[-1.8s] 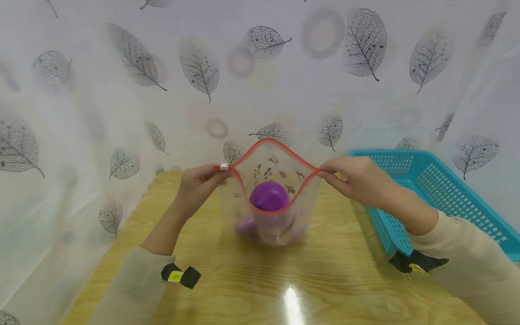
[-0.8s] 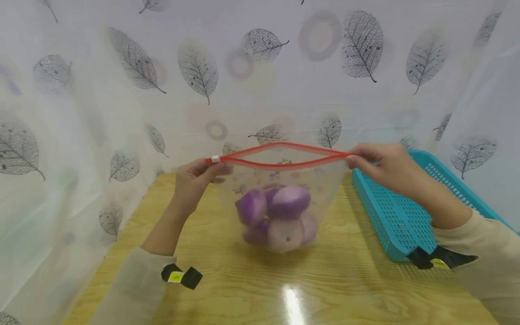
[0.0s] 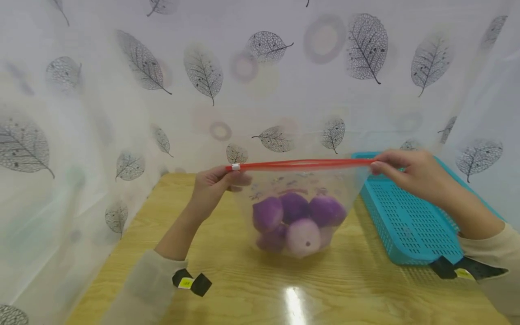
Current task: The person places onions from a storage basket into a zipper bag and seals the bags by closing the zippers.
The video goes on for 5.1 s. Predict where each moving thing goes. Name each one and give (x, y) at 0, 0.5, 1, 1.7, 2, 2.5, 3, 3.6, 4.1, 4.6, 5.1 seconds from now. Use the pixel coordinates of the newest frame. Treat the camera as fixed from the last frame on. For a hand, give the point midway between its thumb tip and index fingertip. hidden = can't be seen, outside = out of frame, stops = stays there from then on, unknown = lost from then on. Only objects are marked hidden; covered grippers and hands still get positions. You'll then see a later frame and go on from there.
clear zipper bag of purple onions: (296, 207) (291, 208) (288, 208) (286, 209) (285, 209) (284, 209) stops
right hand: (372, 169) (374, 168) (352, 156) (299, 154) (280, 155) (252, 159) (233, 165) (238, 175) (243, 174) (244, 177) (248, 177)

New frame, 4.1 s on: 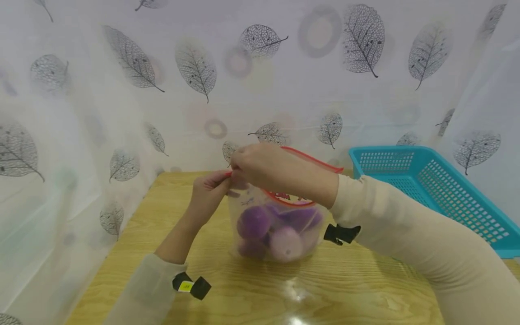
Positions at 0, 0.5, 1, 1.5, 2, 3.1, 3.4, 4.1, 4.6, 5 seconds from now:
left hand: (236, 177) (240, 178) (238, 179) (234, 179) (229, 179) (223, 183) (222, 183) (216, 183) (216, 182) (212, 181)
right hand: (238, 174) (239, 177) (243, 177) (247, 177) (248, 177) (263, 177) (270, 175) (290, 170) (306, 170) (319, 167)

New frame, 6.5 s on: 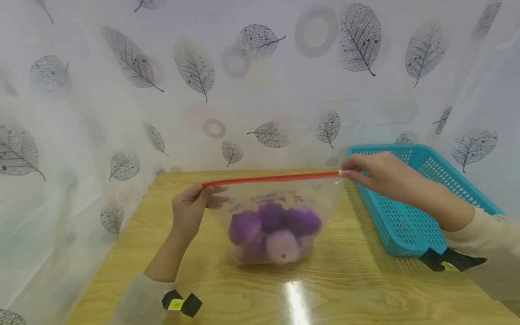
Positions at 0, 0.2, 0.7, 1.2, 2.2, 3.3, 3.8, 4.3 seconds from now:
clear zipper bag of purple onions: (275, 218) (272, 217) (269, 222) (276, 232) (274, 212) stops
left hand: (216, 187) (214, 186) (208, 189) (218, 185) (230, 168) (231, 174) (229, 166) unknown
right hand: (342, 176) (338, 177) (333, 188) (339, 188) (321, 168) (318, 168) (323, 158) unknown

